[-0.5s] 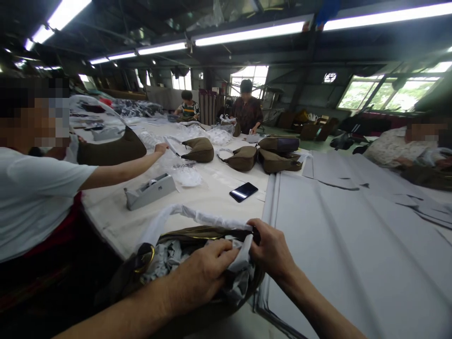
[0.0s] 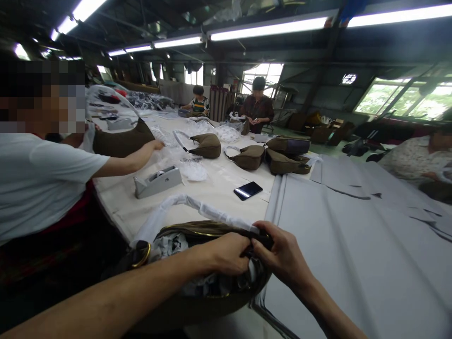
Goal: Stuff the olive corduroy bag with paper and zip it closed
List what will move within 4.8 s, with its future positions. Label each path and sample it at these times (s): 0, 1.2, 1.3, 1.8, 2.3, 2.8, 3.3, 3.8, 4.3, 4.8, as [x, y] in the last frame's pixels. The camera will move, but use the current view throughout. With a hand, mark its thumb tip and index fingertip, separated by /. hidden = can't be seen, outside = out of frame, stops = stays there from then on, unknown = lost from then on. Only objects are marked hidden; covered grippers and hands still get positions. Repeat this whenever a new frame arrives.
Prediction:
olive corduroy bag with wrapped handle: [199, 281] [211, 267] [212, 268] [214, 272] [213, 262] [211, 260] [212, 265] [214, 262] [204, 263] [209, 261]
crumpled grey stuffing paper: [237, 273] [228, 256] [226, 254] [208, 256] [221, 247] [232, 238] [233, 245] [237, 249] [242, 253] [231, 254]
right hand: [259, 243]/[252, 232] [256, 274]/[252, 272] [251, 271]/[246, 267] [222, 279]/[225, 271] [193, 229]/[186, 221] [168, 223]/[167, 226] [164, 228]/[163, 235] [210, 258]/[209, 259] [200, 296]/[214, 263] [248, 295]/[267, 278]

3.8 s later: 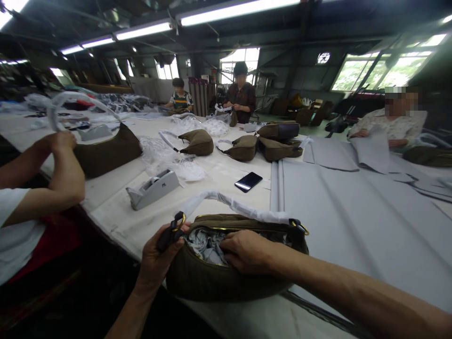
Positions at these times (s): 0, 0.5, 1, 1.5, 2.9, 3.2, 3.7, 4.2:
olive corduroy bag with wrapped handle: [237, 263] [226, 265] [231, 262] [235, 256] [243, 257] [242, 255] [242, 256] [248, 254]
crumpled grey stuffing paper: [257, 244] [262, 247] [252, 251] [241, 242] [263, 246] [262, 242] [262, 244] [265, 246]
left hand: [180, 239]/[181, 231] [182, 237]/[181, 231] [185, 242]/[183, 232] [184, 258]/[177, 225] unknown
right hand: [231, 259]/[229, 260] [229, 299]/[235, 262] [276, 286]/[291, 266] [251, 272]/[254, 264] [178, 250]/[179, 249] [185, 250]/[183, 249] [182, 258]/[173, 261] [185, 262]/[186, 262]

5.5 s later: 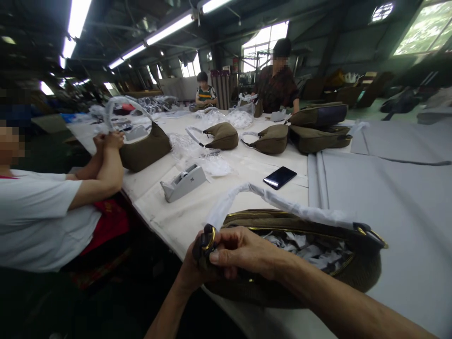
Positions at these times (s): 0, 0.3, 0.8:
crumpled grey stuffing paper: [316, 252] [322, 254] [330, 252]
left hand: [219, 256]/[216, 238] [223, 269]/[218, 235] [223, 249]/[221, 227]
right hand: [210, 260]/[213, 261] [216, 262]/[219, 268] [220, 242]/[226, 256]

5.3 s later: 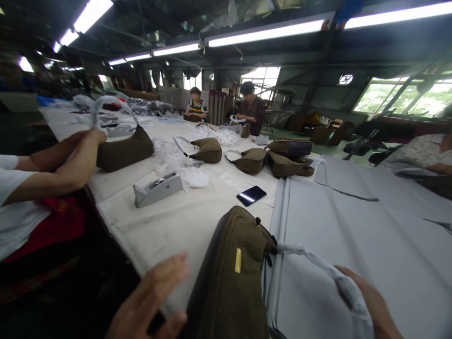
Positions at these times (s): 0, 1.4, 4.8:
olive corduroy bag with wrapped handle: [232, 278] [226, 260] hidden
left hand: [192, 321]/[202, 290] [148, 296]/[156, 262] unknown
right hand: [332, 270]/[324, 262] [302, 202]/[273, 200] unknown

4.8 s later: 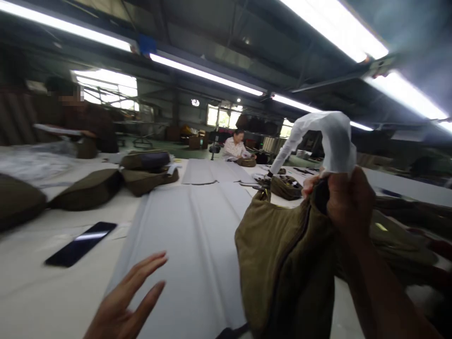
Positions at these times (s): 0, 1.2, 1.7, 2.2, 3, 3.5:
large grey paper sheet: [198, 250] [198, 250] [198, 250] [198, 250] [198, 250] [209, 250]
right hand: [330, 172]/[325, 179] outside outside outside [172, 296]/[161, 291] [144, 314]/[141, 313]

